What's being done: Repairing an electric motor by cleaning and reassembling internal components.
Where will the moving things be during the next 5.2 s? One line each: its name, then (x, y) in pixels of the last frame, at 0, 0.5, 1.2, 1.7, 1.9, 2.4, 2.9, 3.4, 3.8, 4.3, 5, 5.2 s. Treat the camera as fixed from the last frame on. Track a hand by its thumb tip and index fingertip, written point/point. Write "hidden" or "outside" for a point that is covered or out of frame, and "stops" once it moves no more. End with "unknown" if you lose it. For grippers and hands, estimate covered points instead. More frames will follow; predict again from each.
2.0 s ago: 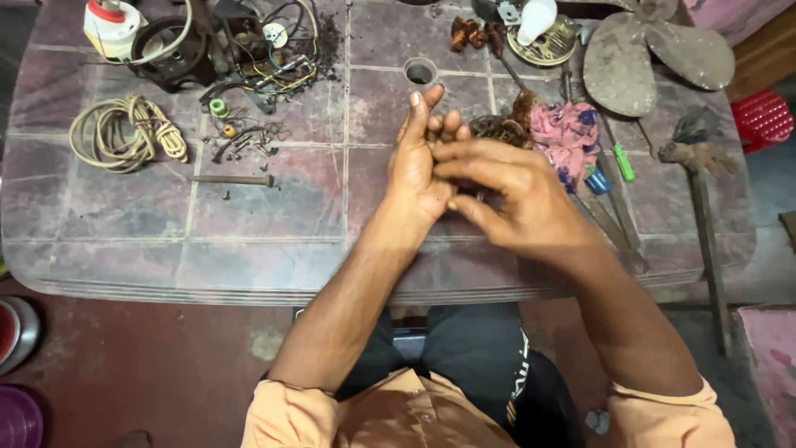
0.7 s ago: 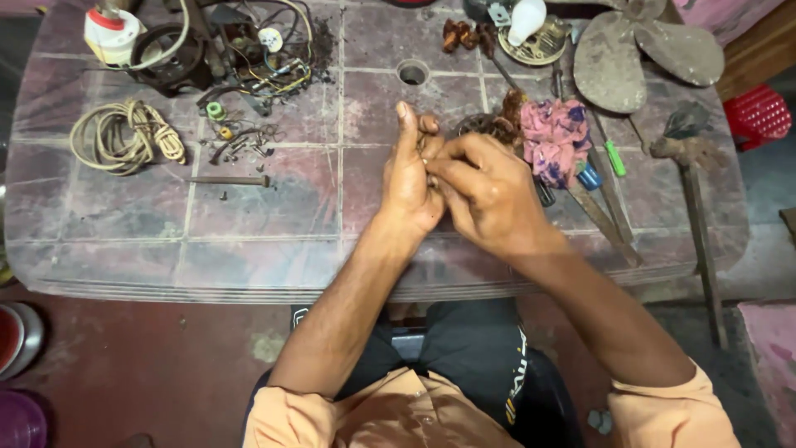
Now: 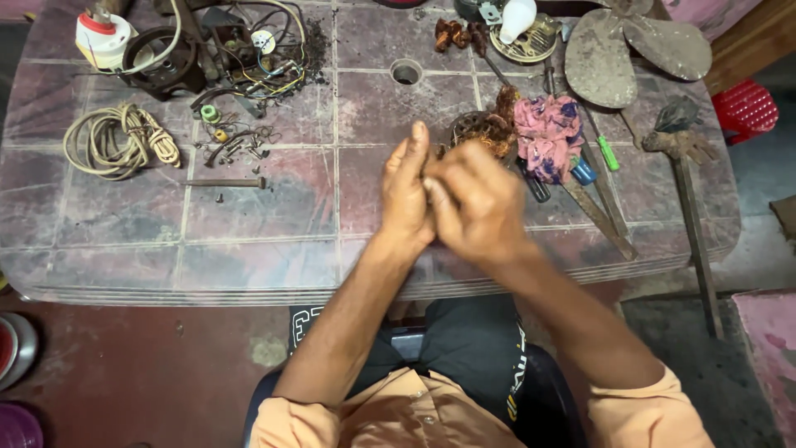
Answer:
left hand: (411, 129)/(423, 161) (368, 127)/(394, 165) (409, 139)/(420, 120) (351, 134)/(400, 95) (348, 139)/(399, 102) (353, 132)/(401, 118) (354, 131)/(404, 118) (345, 131)/(390, 117) (354, 134)/(396, 113) (340, 143)/(384, 121) (328, 146)/(379, 123) (328, 148)/(375, 124)
right hand: (433, 176)/(435, 166) (423, 207)/(415, 195) (422, 189)/(425, 119) (408, 178)/(386, 147) (405, 173)/(386, 152) (401, 181)/(394, 174) (405, 191)/(400, 184) (393, 188)/(392, 180) (396, 172)/(384, 165) (394, 193)/(375, 180) (386, 189)/(376, 183) (377, 187)/(371, 178)

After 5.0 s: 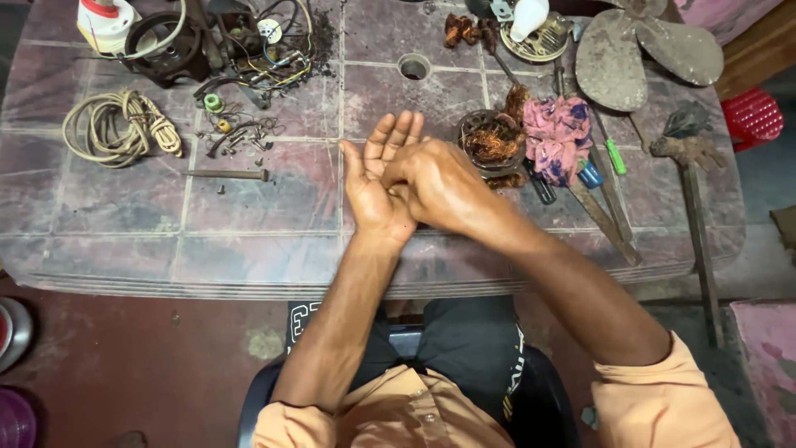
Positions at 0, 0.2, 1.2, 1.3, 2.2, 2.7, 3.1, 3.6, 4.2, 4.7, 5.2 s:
left hand: (337, 141)/(390, 119) (337, 144)/(386, 120) (327, 154)/(393, 132) (341, 153)/(406, 138) (327, 162)/(389, 127) (353, 166)/(393, 162) (366, 171)/(403, 171) (379, 167)/(411, 166) (379, 157)/(406, 161) (448, 183)/(443, 175) (481, 187)/(471, 154)
right hand: (397, 189)/(387, 182) (388, 186)/(382, 176) (397, 204)/(384, 197) (404, 198)/(396, 191) (397, 209)/(386, 202) (510, 9)/(509, 0) (484, 0)/outside (488, 16)/(488, 9) outside (533, 132)/(530, 108) (545, 204)/(558, 175)

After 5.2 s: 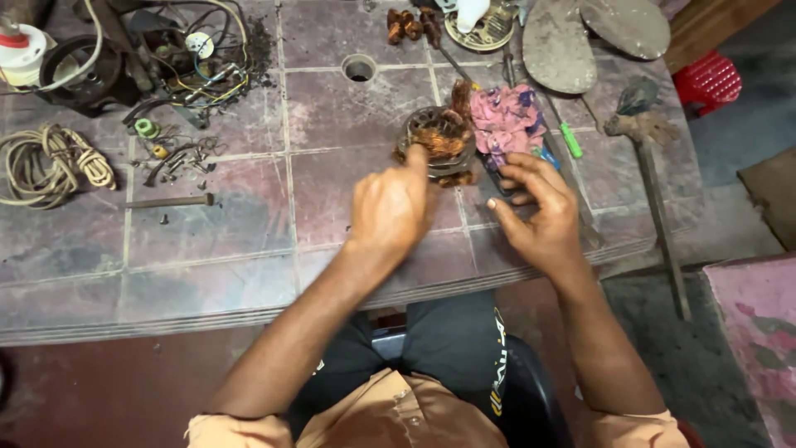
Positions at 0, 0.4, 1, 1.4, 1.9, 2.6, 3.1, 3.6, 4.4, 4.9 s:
motor stator with copper windings: (438, 141) (392, 153) (397, 150) (397, 150) (397, 150) (397, 150) (397, 150) (396, 147) (401, 153) (390, 171)
pink and blue rag: (506, 122) (493, 128) (554, 126) (560, 119) stops
black-handled screwdriver: (501, 180) (501, 180) (501, 180) (501, 180) (501, 180) (501, 180) (473, 152) (519, 170) (488, 200) (497, 210)
left hand: (427, 187)/(411, 154) (354, 187)/(337, 172) (304, 234)/(287, 212) (351, 101)/(335, 79) (335, 108)/(323, 82) (247, 67)/(241, 65) (317, 108)/(300, 85) (373, 190)/(364, 68) (401, 196)/(389, 125) (380, 219)/(387, 101)
right hand: (495, 198)/(504, 167) (506, 164)/(523, 99) (566, 139)/(576, 119) (479, 170)/(475, 154) (418, 49)/(413, 40) (366, 50)/outside (489, 163)/(485, 146) (524, 181)/(525, 150) (488, 214)/(494, 184) (498, 225)/(501, 198)

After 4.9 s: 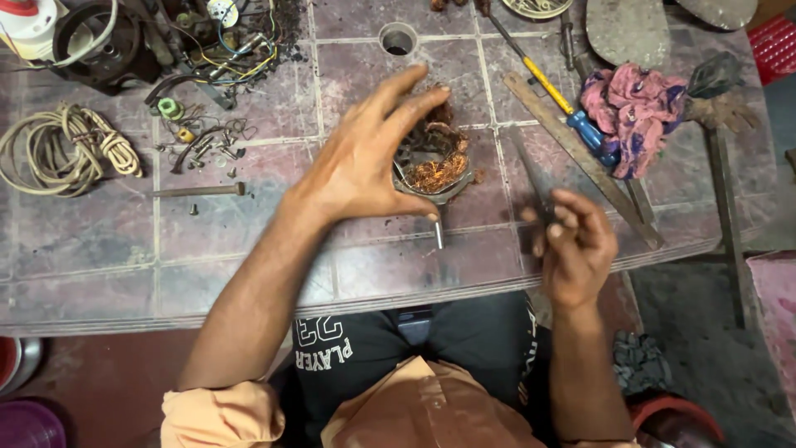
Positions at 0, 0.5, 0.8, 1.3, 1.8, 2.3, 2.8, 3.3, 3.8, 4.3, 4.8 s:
motor stator with copper windings: (433, 162) (437, 159) (438, 163) (440, 161) (436, 159) (411, 137) (400, 122) (402, 123) (416, 117) stops
black-handled screwdriver: (545, 204) (510, 243) (511, 247) (511, 249) (505, 247) (476, 205) (472, 180) (548, 117) (453, 58) (469, 61) (457, 67)
left hand: (426, 220)/(445, 91) (445, 226)/(446, 69) (449, 228)/(444, 66) (452, 228)/(445, 68) (453, 223)/(428, 59) (441, 195)/(392, 41) (432, 183)/(384, 33) (421, 185)/(385, 28) (446, 159)/(425, 104) (410, 127)/(413, 91) (396, 120)/(404, 100)
right hand: (553, 229)/(558, 198) (525, 264)/(529, 242) (526, 266)/(530, 243) (522, 270)/(527, 246) (510, 264)/(513, 239) (486, 230)/(486, 204) (485, 205)/(479, 181) (522, 142)/(535, 123) (429, 87)/(422, 57) (434, 95)/(443, 42) (429, 100)/(428, 45)

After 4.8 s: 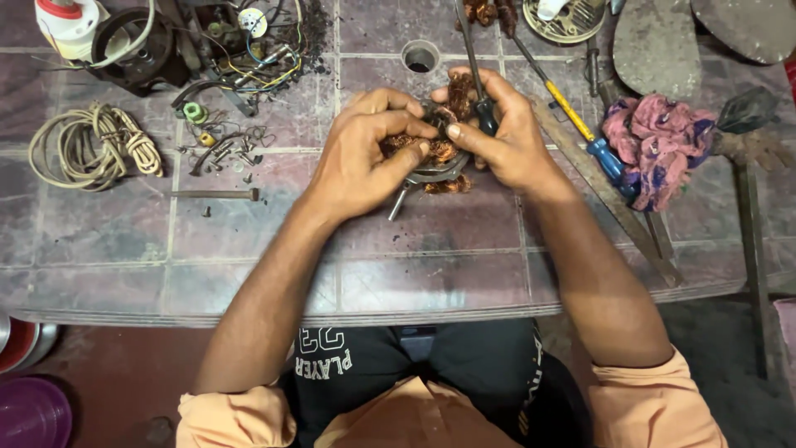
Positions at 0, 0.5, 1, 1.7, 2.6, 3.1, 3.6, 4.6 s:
motor stator with copper windings: (432, 143) (429, 140) (431, 143) (438, 131) (447, 139) (450, 133) (445, 123) (470, 159)
black-handled screwdriver: (480, 97) (480, 93) (478, 97) (521, 220) (482, 212) (484, 216) (475, 198) (542, 243)
left hand: (416, 148)/(425, 129) (405, 146)/(418, 133) (419, 164)/(434, 111) (432, 140)/(433, 120) (441, 146)/(439, 130) (442, 143)/(442, 125) (447, 148)/(438, 128) (475, 200)/(467, 148)
right hand: (450, 127)/(453, 74) (453, 125)/(455, 72) (453, 125)/(455, 69) (525, 228)/(527, 191) (495, 247)/(486, 222) (505, 234)/(504, 202) (471, 209)/(476, 178) (545, 264)/(552, 233)

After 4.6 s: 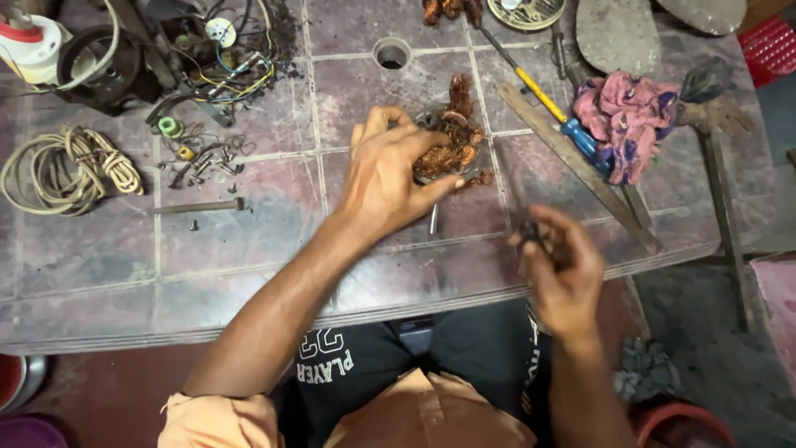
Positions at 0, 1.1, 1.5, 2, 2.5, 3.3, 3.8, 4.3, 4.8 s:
black-handled screwdriver: (524, 224) (611, 217) (515, 228) (495, 229) (512, 216) (366, 160) (371, 167) stops
screwdriver with blue handle and yellow sleeve: (541, 96) (541, 96) (541, 96) (541, 96) (541, 96) (541, 96) (541, 96) (538, 88) (561, 124)
left hand: (455, 189)/(441, 138) (443, 188)/(437, 147) (464, 200)/(445, 135) (455, 175)/(435, 174) (426, 159)/(411, 158) (338, 101)/(358, 112) (365, 106)/(377, 132) (366, 102)/(376, 124) (367, 103)/(375, 126)
right hand: (529, 244)/(532, 213) (595, 240)/(605, 213) (531, 247)/(524, 219) (504, 247)/(503, 219) (522, 236)/(524, 208) (699, 226)/(705, 220) (591, 157)/(592, 147) (562, 124)/(564, 101) (570, 151)/(583, 124)

